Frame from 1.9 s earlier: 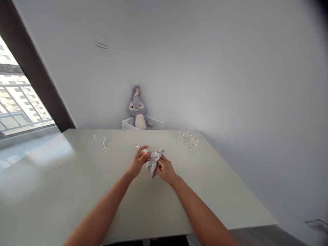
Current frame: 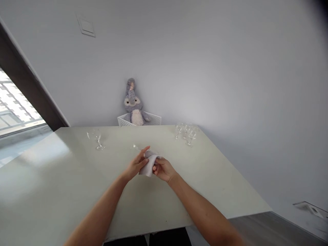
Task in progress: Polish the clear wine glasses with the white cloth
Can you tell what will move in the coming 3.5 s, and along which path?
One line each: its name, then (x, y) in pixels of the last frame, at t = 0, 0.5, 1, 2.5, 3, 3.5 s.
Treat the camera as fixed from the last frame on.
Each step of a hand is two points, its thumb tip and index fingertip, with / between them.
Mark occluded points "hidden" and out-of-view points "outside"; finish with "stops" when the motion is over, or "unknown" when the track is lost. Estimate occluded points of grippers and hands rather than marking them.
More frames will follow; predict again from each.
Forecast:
white cloth: (149, 164) (149, 160) (145, 155) (160, 148) (155, 152) (152, 158)
clear wine glass: (143, 154) (142, 154) (131, 151) (155, 154) (150, 149) (141, 153)
left hand: (148, 160)/(149, 148) (145, 155)/(148, 148) (138, 152)/(136, 147) (151, 161)/(153, 162) (153, 165)/(156, 165) (148, 154)/(146, 150)
right hand: (152, 160)/(148, 161) (152, 165)/(144, 159) (145, 172)/(142, 156) (162, 151)/(157, 148) (154, 156)/(155, 151) (149, 161)/(149, 156)

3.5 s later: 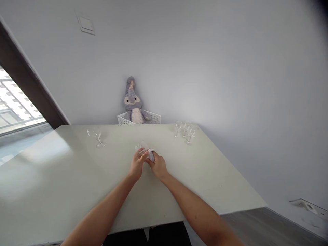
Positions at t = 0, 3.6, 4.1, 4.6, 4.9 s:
white cloth: (151, 156) (139, 173) (140, 171) (143, 169) (147, 173)
clear wine glass: (141, 150) (178, 136) stops
clear wine glass: (96, 137) (96, 137) (94, 140) (95, 136) (119, 137)
right hand: (148, 158)/(149, 154) (165, 148)/(164, 147) (128, 193)/(133, 180) (135, 182)/(137, 178) (141, 170)/(143, 173)

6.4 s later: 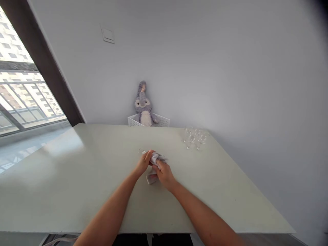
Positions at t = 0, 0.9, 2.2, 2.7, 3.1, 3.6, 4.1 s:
white cloth: (155, 165) (162, 161) hidden (165, 158) (165, 156) (157, 168) (157, 181)
clear wine glass: (150, 156) (157, 154) (161, 155) (164, 149) (145, 153) (149, 155) (157, 161)
left hand: (153, 151)/(157, 154) (154, 156)/(156, 151) (159, 159)/(158, 156) (160, 158)/(162, 154) (151, 150)/(149, 150) (158, 156)/(148, 149) (163, 161)/(155, 151)
right hand: (155, 165)/(153, 162) (163, 159)/(161, 156) unknown

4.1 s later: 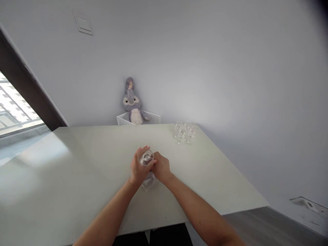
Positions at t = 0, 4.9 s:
white cloth: (150, 179) (166, 165)
clear wine glass: (147, 159) (189, 142)
left hand: (154, 159)/(144, 149) (110, 211)/(102, 229)
right hand: (149, 160)/(150, 158) (167, 183)/(164, 170)

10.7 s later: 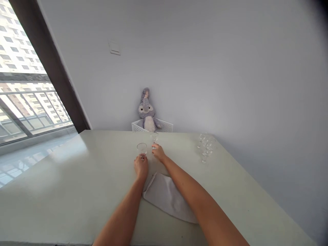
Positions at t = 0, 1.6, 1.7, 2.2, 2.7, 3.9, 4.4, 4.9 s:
clear wine glass: (142, 152) (112, 153) stops
clear wine glass: (206, 154) (206, 154) (201, 152) (158, 149) (127, 149) stops
clear wine glass: (200, 142) (200, 142) (200, 142) (200, 142) (203, 144) hidden (135, 145) (135, 145)
left hand: (145, 157)/(145, 155) (136, 151)/(134, 147) (143, 156)/(145, 152) (164, 174)/(167, 173) (164, 173)/(167, 172) (161, 174)/(165, 171) (163, 174)/(167, 169) (160, 170)/(163, 161)

